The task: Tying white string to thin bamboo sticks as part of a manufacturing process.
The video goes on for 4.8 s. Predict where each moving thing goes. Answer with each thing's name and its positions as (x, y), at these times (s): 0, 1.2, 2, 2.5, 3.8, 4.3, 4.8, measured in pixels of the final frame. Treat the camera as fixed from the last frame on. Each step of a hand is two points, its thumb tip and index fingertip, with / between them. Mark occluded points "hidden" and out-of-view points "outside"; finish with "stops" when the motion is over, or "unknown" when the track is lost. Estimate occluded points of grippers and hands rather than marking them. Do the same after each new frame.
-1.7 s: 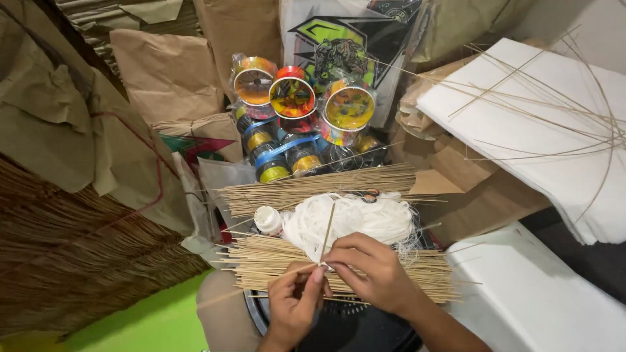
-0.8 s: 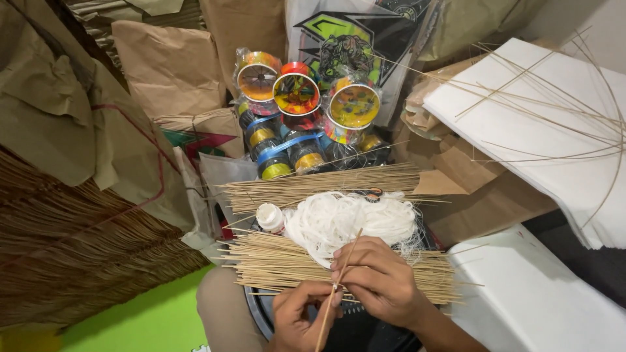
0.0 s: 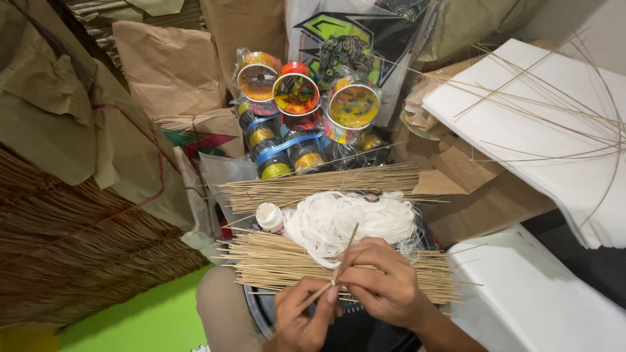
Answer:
crossed thin bamboo sticks tied with white string: (334, 282) (325, 259) (322, 215) (322, 211) (247, 188) (302, 194) (306, 198)
left hand: (333, 291)/(338, 297) (324, 267)/(330, 264) (321, 219)/(324, 222) (322, 214)/(328, 220) (251, 194)/(254, 199) (301, 201)/(307, 205) (304, 204)/(311, 207)
right hand: (339, 277)/(336, 276) (336, 259)/(333, 254) (333, 219)/(327, 212) (330, 213)/(326, 208) (430, 200)/(417, 173) (311, 197)/(305, 193) (315, 198)/(309, 195)

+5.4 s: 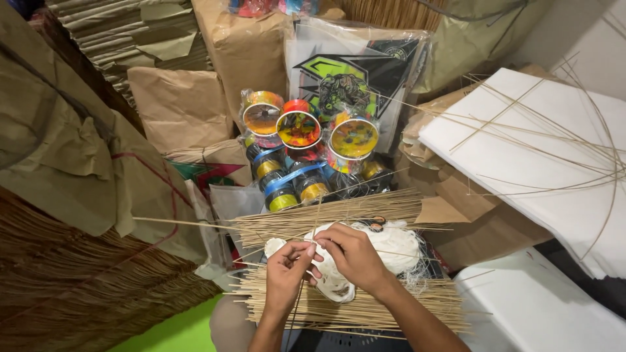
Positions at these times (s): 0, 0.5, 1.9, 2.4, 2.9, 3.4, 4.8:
crossed thin bamboo sticks tied with white string: (313, 242) (317, 247) (323, 257) (313, 248) (319, 252) (322, 252) (329, 281)
left hand: (312, 249)/(317, 247) (316, 255)/(318, 253) (325, 265)/(324, 266) (317, 256)/(316, 256) (322, 259)/(323, 258) (326, 260)/(325, 259) (330, 292)/(329, 285)
right hand: (321, 240)/(315, 239) (321, 244)/(316, 246) (325, 252)/(315, 240) (334, 294)/(332, 286) (329, 250)/(327, 248) (331, 251)/(329, 248) (334, 282)/(334, 278)

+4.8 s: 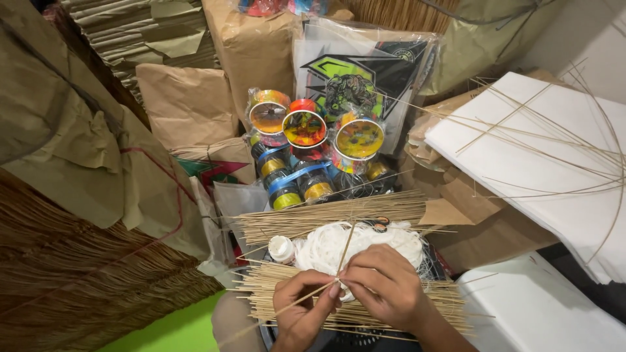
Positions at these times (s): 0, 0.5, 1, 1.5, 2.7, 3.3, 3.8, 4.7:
crossed thin bamboo sticks tied with white string: (337, 279) (336, 276) (317, 253) (279, 234) (280, 237) stops
left hand: (337, 289)/(336, 282) (338, 285)/(335, 282) (321, 258)/(318, 256) (283, 241)/(282, 239) (283, 243)/(280, 243) stops
right hand: (343, 279)/(343, 275) (339, 272)/(338, 270) (338, 239)/(331, 231) (398, 278)/(404, 284) (446, 234)/(439, 227) (498, 189)/(502, 189) (460, 265)/(453, 277) (446, 281)/(441, 291)

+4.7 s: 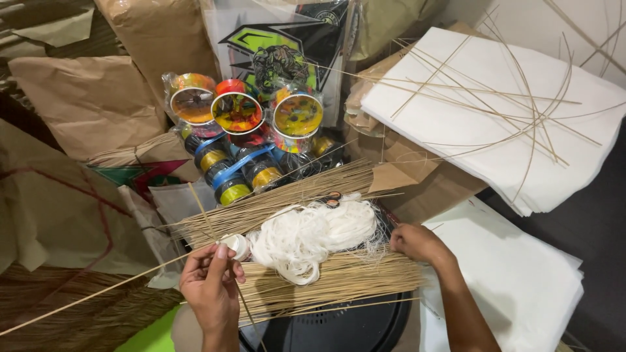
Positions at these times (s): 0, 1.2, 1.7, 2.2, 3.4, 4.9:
crossed thin bamboo sticks tied with white string: (218, 242) (228, 248) (240, 244) (247, 242) (254, 238) (220, 237)
left hand: (223, 250)/(221, 248) (234, 255)/(230, 252) (242, 253)/(239, 252) (250, 251)/(249, 250) (258, 246)/(257, 243) (221, 244)/(218, 241)
right hand: (397, 243)/(394, 252) (376, 196)/(372, 198) (360, 109)/(357, 116) (309, 61)/(312, 67) (269, 245)/(271, 245) (359, 238)/(356, 223)

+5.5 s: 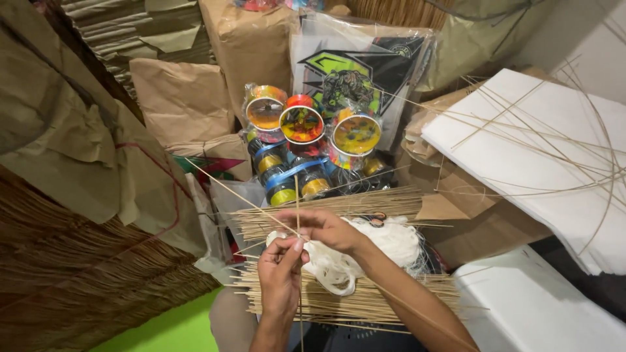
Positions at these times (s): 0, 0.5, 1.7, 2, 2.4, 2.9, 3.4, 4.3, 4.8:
crossed thin bamboo sticks tied with white string: (298, 235) (300, 238) (292, 235) (288, 234) (282, 232) (287, 231) (286, 230) (297, 236) (297, 240)
left hand: (299, 244)/(298, 242) (301, 248)/(299, 246) (294, 244)/(291, 243) (290, 243)/(286, 242) (284, 241)/(279, 241) (289, 239)/(286, 240) (288, 240)/(285, 238) (299, 245)/(296, 245) (299, 247)/(295, 245)
right hand: (298, 234)/(279, 215) (303, 224)/(302, 227) (306, 251)/(305, 254) (315, 258)/(314, 262) (345, 250)/(341, 251) (321, 273)/(315, 281) (343, 281)/(338, 286) (343, 236)/(338, 235) (306, 247)/(304, 245)

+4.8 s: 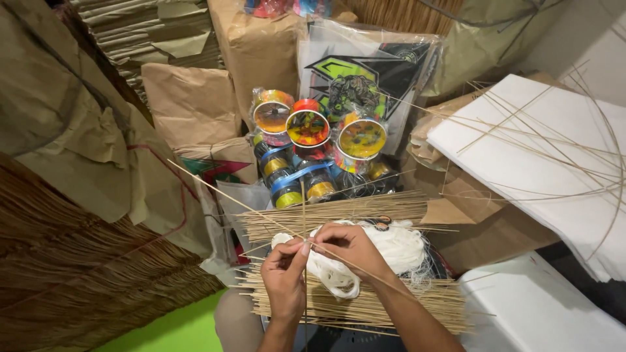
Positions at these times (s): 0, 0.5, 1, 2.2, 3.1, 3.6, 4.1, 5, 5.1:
crossed thin bamboo sticks tied with white string: (304, 241) (310, 240) (310, 237) (307, 232) (321, 247) (333, 253) (341, 256) (316, 252) (311, 250)
left hand: (306, 248)/(302, 246) (311, 249)/(307, 248) (312, 245)/(310, 243) (309, 241)/(309, 239) (324, 251)/(323, 248) (333, 260)/(332, 258) (341, 264)/(339, 260) (319, 261)/(315, 257) (312, 257)/(309, 254)
right hand: (313, 247)/(311, 246) (322, 238)/(319, 239) (323, 237)/(321, 240) (319, 259)/(316, 263) (315, 230)/(318, 230) (328, 227)/(328, 228) (334, 220)/(338, 224) (336, 265)/(336, 268) (334, 263)/(334, 267)

